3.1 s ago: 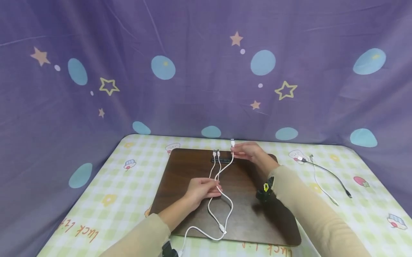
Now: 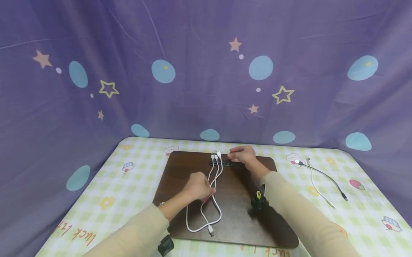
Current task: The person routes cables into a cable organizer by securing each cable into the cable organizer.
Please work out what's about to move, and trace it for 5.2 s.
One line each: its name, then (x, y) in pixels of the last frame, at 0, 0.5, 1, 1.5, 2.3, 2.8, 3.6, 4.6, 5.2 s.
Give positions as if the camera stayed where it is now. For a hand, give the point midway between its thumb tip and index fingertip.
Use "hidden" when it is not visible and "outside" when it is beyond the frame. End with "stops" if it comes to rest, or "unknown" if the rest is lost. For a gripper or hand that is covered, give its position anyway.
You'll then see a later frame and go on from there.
short black USB cable: (324, 174) (324, 174) (324, 174) (324, 173) (322, 172) (320, 175) (326, 182) (293, 186) (278, 179)
left hand: (209, 192) (208, 181) (215, 175) (224, 174) (236, 175) (245, 175) (260, 175) (274, 179) (277, 183)
right hand: (225, 153) (244, 156) (266, 158) (286, 159) (301, 165) (300, 169) (302, 171) (282, 165) (269, 158)

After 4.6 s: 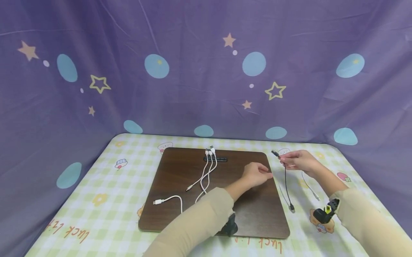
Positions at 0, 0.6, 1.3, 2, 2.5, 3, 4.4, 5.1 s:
short black USB cable: (285, 180) (271, 173) (256, 168) (237, 169) (226, 169) (221, 169) (220, 173) (219, 173)
left hand: (266, 174) (269, 177) (254, 179) (234, 180) (223, 181) (218, 182) (215, 179) (217, 168)
right hand: (274, 160) (261, 154) (254, 150) (235, 149) (225, 149) (221, 149) (226, 154) (258, 157)

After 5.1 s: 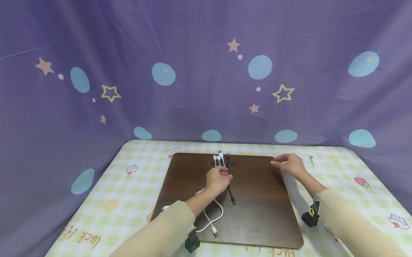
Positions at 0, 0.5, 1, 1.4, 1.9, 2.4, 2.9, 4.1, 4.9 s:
short white USB cable: (315, 173) (315, 173) (309, 180) (312, 180) (308, 180) (288, 177) (274, 174) (246, 176) (229, 175)
left hand: (225, 173) (232, 169) (241, 168) (247, 168) (256, 170) (265, 172) (276, 178) (249, 188) (232, 190)
right hand: (268, 162) (295, 157) (308, 163) (308, 166) (298, 167) (286, 164) (273, 161) (243, 156) (229, 157)

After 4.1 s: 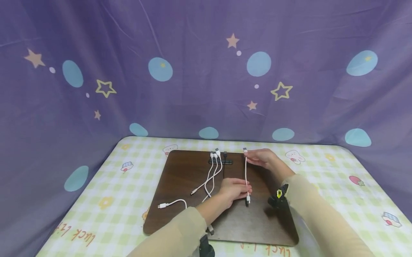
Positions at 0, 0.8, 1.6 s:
short white USB cable: (246, 176) (230, 175) (230, 175)
left hand: (246, 186) (229, 188) (227, 188)
right hand: (240, 154) (226, 154) (224, 155)

